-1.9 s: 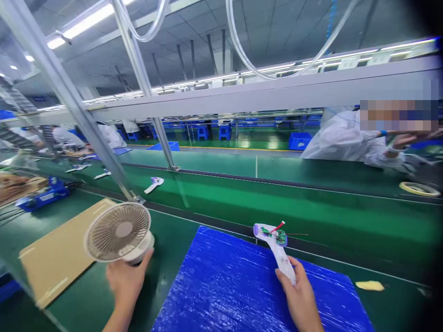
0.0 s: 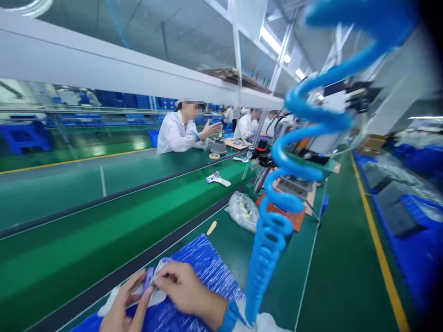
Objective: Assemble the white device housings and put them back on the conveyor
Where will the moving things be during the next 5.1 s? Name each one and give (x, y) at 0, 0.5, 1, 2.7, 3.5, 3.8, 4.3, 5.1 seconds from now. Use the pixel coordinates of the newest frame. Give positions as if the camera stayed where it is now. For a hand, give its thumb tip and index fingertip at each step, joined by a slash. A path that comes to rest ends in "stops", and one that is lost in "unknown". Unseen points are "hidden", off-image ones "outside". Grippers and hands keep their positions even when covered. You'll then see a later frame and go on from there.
white and purple device housing: (147, 284) (149, 287) (149, 287) hidden (156, 275) (157, 272) (158, 272) (156, 280)

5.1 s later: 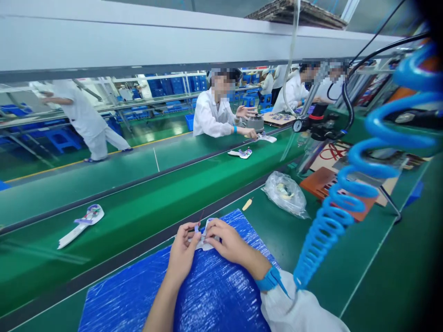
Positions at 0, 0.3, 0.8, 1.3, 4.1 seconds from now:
white and purple device housing: (200, 237) (202, 238) (205, 237) (205, 237) (207, 230)
left hand: (199, 232)/(196, 226) (200, 234)/(195, 233) (203, 237)/(201, 225) (202, 237)/(204, 226) (207, 239)/(209, 225)
right hand: (205, 239)/(204, 242) (206, 235)/(205, 239) (208, 230)/(208, 235) (208, 230)/(209, 235) (217, 215)/(216, 220)

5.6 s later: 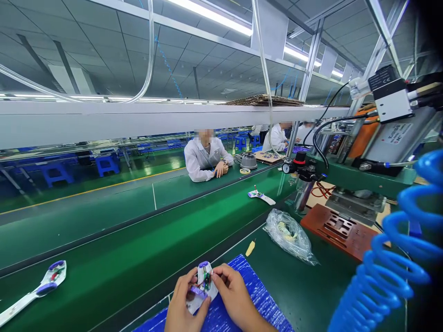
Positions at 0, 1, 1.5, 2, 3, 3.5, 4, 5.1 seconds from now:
white and purple device housing: (201, 289) (202, 291) (206, 292) (202, 294) (197, 292) (197, 291) (197, 290) (192, 292)
left hand: (205, 293)/(197, 270) (187, 280)/(193, 276) (200, 291)/(207, 280) (206, 329)/(207, 293) (197, 289)/(197, 275) (198, 289)/(200, 273) (201, 292)/(204, 274) (201, 291)/(205, 272)
right hand: (209, 273)/(207, 279) (205, 289)/(204, 295) (204, 291)/(202, 297) (207, 282)/(208, 288) (203, 291)/(201, 297) (206, 292)/(204, 299) (206, 290)/(205, 298) (207, 289)/(205, 294)

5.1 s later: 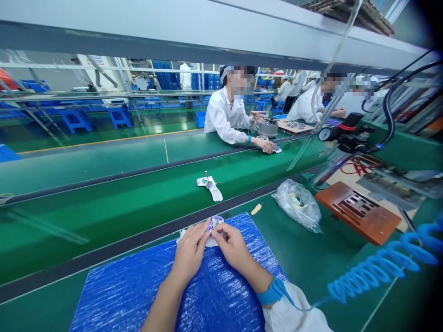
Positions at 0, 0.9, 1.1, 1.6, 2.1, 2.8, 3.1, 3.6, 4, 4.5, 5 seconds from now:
white and purple device housing: (209, 233) (211, 232) (211, 231) (78, 209) stops
white and purple device housing: (211, 187) (211, 187) (211, 187) (211, 187) (202, 199) (213, 235) stops
left hand: (208, 232)/(212, 219) (210, 233)/(213, 219) (202, 226)/(201, 212) unknown
right hand: (213, 231)/(211, 235) (214, 231)/(212, 237) (218, 226)/(216, 223) (220, 220)/(218, 217) (232, 213)/(232, 204) (219, 230)/(217, 234) (218, 227)/(216, 231) stops

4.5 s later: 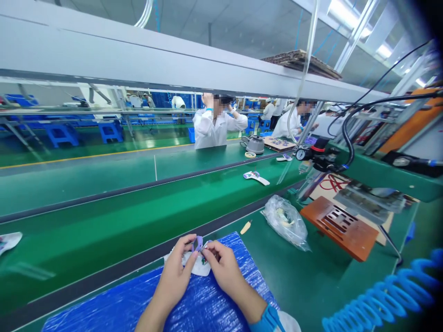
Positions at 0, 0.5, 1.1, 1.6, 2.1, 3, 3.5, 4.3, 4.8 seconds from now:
white and purple device housing: (195, 259) (193, 261) (192, 262) (197, 260) (198, 260) (77, 237) stops
white and purple device housing: (257, 177) (257, 177) (257, 177) (257, 177) (257, 177) (225, 183) (223, 199) (191, 248) (189, 253)
left hand: (196, 250)/(195, 238) (197, 251)/(201, 239) (197, 251)/(204, 238) (199, 253)/(205, 238) (201, 254)/(208, 240) (234, 199)/(234, 194) (214, 211)/(212, 210) (202, 261)/(199, 250) (198, 249)/(198, 243)

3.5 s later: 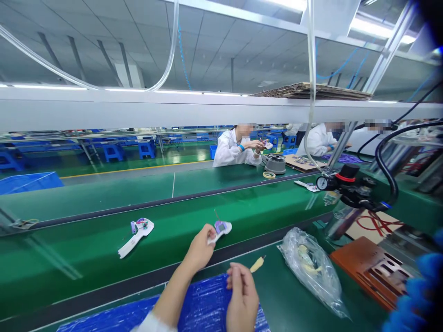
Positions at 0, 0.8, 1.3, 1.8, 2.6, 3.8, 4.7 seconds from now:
white and purple device housing: (219, 231) (171, 286) (169, 291) (182, 287) (190, 285) (99, 242) (99, 242)
white and purple device housing: (308, 186) (308, 186) (308, 186) (308, 186) (308, 186) (308, 186) (230, 205)
left hand: (219, 238)/(218, 235) (201, 296)/(200, 281) (197, 281)/(200, 273) (197, 281)/(201, 268) (198, 287)/(205, 264) (204, 272)/(206, 268) (188, 257)/(197, 259)
right hand: (235, 267)/(228, 264) (207, 279)/(205, 285) (204, 279)/(202, 285) (203, 283)/(200, 289) (206, 285)/(203, 292) unknown

